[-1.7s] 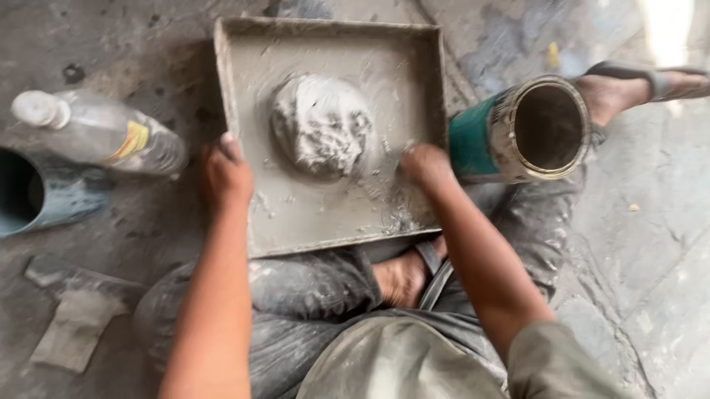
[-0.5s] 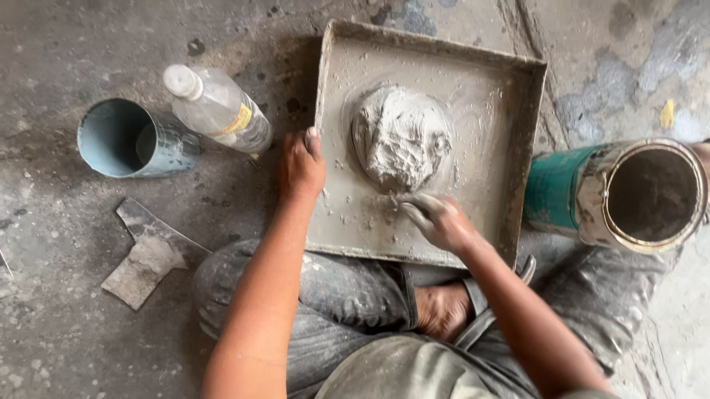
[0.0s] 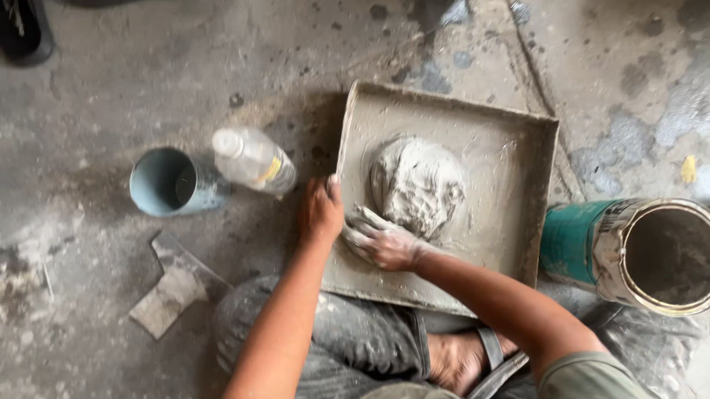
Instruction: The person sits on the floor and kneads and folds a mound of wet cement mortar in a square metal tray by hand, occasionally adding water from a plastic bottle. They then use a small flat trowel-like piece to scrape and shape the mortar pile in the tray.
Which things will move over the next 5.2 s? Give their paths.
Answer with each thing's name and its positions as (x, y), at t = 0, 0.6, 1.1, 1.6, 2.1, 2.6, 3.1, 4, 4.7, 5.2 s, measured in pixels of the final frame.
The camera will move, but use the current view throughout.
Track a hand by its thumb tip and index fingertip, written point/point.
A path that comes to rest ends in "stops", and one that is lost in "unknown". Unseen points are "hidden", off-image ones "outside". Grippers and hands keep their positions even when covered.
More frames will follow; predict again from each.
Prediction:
mound of wet gray mortar: (418, 185) (429, 195) (429, 197) (428, 191) (425, 194) (419, 191) (428, 189) (426, 195) (423, 186) (430, 192)
right hand: (369, 260)/(353, 240) (439, 161)/(448, 160) (512, 165)/(505, 163) (482, 202)/(455, 203) (470, 191)/(469, 187) (440, 133)/(423, 136) (428, 154)/(433, 142) (473, 208)/(485, 206) (402, 221)/(396, 205) (388, 153)/(404, 144)

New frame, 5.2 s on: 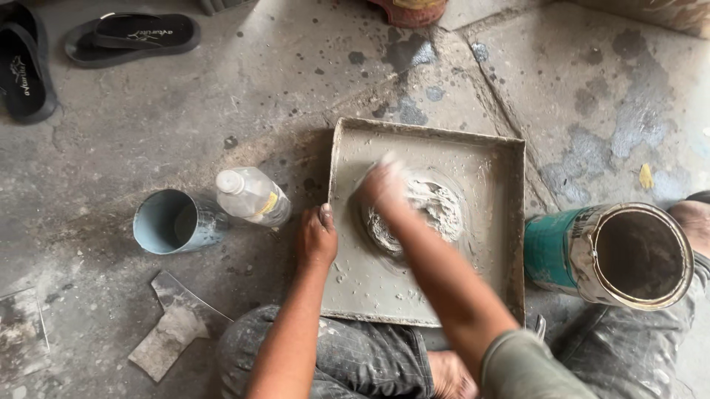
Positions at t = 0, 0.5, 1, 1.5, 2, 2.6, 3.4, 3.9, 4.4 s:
right hand: (374, 181)/(388, 172) (445, 248)/(430, 246) (475, 233)/(478, 224) (393, 239)/(390, 225) (354, 208)/(370, 195) (467, 236)/(475, 236) (399, 230)/(391, 211) (363, 230)/(363, 216) (469, 216)/(464, 215)

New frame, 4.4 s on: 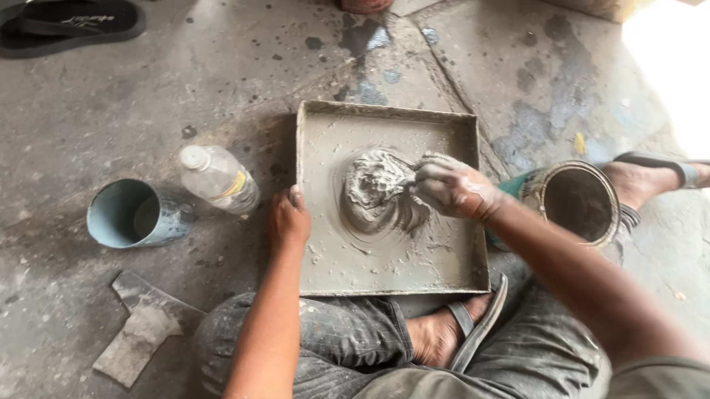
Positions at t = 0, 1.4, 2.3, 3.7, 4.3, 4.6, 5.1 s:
mound of wet gray mortar: (379, 192) (369, 183) (358, 177) (367, 179) (370, 169) stops
flat metal scraper: (148, 324) (148, 324) (149, 308) (406, 229) (410, 204) (413, 203) (397, 185)
left hand: (296, 189)/(293, 195) (295, 192)/(291, 196) (173, 329)/(110, 307) (412, 241)/(391, 229) (408, 206)/(396, 190) (418, 204)/(402, 191) (392, 175)/(384, 167)
right hand: (430, 190)/(426, 189) (374, 194)/(364, 193) (363, 165)/(359, 157) (386, 142)/(391, 130) (420, 145)/(411, 137) (429, 157)/(406, 157) (448, 174)/(413, 169)

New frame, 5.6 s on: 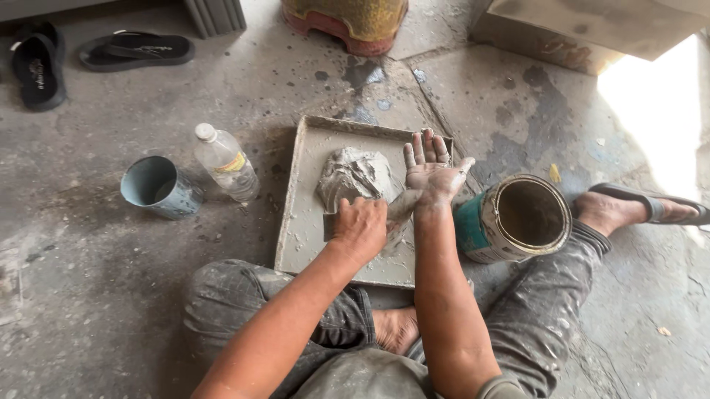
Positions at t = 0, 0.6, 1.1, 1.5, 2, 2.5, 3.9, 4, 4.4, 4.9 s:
flat metal scraper: (389, 219) (364, 192) (359, 188) (365, 206) (355, 187) (368, 202) (374, 196) (373, 196) (376, 207) (382, 224)
left hand: (380, 219)/(376, 211) (369, 191)/(351, 184) (365, 189)/(339, 177) (360, 207)/(353, 203) (355, 196)/(341, 191) (374, 203)/(358, 198) (382, 206)/(362, 193) (380, 204)/(360, 196) (376, 215)/(368, 202) (377, 218)/(368, 215)
right hand: (475, 160)/(437, 140) (476, 165)/(438, 144) (458, 179)/(422, 162) (463, 175)/(432, 140) (448, 200)/(423, 158) (477, 200)/(422, 169) (471, 208)/(422, 181) (466, 212)/(420, 186) (462, 221)/(401, 204) (367, 248)/(391, 228)

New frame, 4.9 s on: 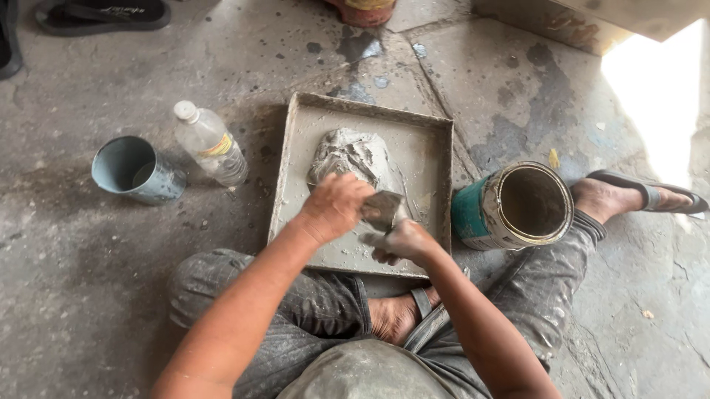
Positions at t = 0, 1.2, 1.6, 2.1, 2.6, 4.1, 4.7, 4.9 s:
flat metal scraper: (378, 209) (380, 208) (375, 217) (373, 213) (394, 205) (371, 193) (365, 201) (370, 226)
left hand: (373, 204)/(364, 201) (384, 202)/(372, 195) (376, 214)/(366, 205) (374, 205)/(366, 197) (385, 203)/(378, 196) (366, 188)/(356, 188) (357, 194)/(352, 198) (364, 221)/(358, 219)
right hand: (363, 235)/(386, 214) (411, 231)/(413, 232) (424, 218)/(424, 219) (432, 209)/(429, 195) (436, 213)/(445, 203) (404, 244)/(397, 199) (399, 258)/(402, 206) (403, 240)/(411, 184)

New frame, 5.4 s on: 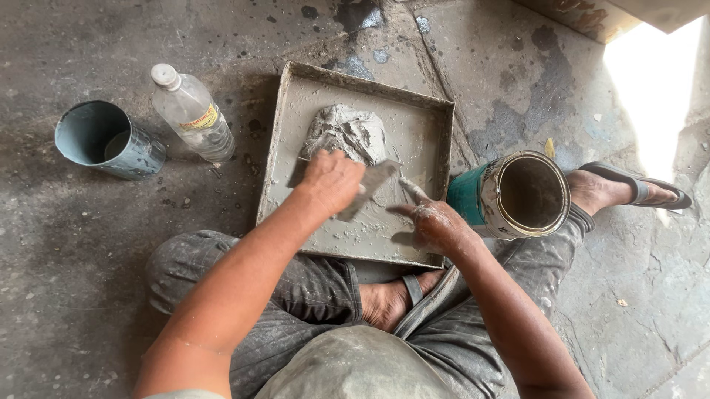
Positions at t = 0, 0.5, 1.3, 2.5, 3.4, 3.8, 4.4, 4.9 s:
flat metal scraper: (361, 187) (364, 181) (375, 206) (391, 188) (381, 189) (378, 194) (376, 201) (375, 190)
left hand: (354, 190)/(348, 180) (368, 185)/(355, 176) (374, 211)/(362, 199) (379, 187)/(370, 181) (384, 196)/(368, 183) (374, 202)/(366, 191) (369, 194)/(366, 192) (368, 182)/(364, 180)
right hand: (393, 244)/(386, 204) (385, 251)/(370, 226) (398, 247)/(395, 232) (419, 225)/(409, 192) (372, 261)/(384, 250) (392, 262)/(396, 253) (414, 244)/(413, 229) (415, 243)/(413, 222)

